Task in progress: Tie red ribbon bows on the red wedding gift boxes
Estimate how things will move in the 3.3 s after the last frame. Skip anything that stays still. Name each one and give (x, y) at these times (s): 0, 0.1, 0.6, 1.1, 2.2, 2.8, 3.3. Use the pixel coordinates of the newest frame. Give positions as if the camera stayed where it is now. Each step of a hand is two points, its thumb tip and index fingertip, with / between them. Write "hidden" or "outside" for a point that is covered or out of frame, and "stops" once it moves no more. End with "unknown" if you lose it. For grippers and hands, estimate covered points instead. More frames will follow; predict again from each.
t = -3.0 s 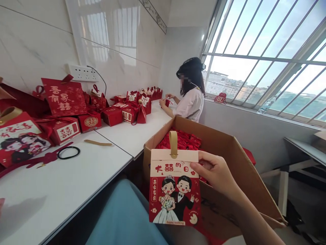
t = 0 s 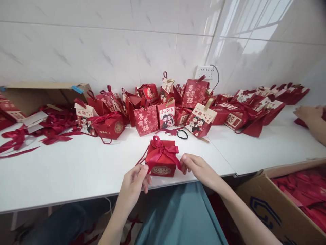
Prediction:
red gift box with gold emblem and red ribbon: (162, 159) (162, 159) (162, 163) (164, 169) (162, 169) (162, 173) (162, 172)
left hand: (149, 165)/(148, 179) (151, 164)/(148, 178) (93, 142)/(92, 145) (155, 80)/(171, 82) (157, 166)/(144, 165) (152, 165)/(139, 173) (152, 165)/(141, 169)
right hand: (182, 154)/(183, 171) (175, 156)/(180, 172) (229, 134)/(234, 141) (215, 61)/(181, 82) (175, 166)/(177, 165) (178, 161)/(179, 168) (180, 168)/(182, 170)

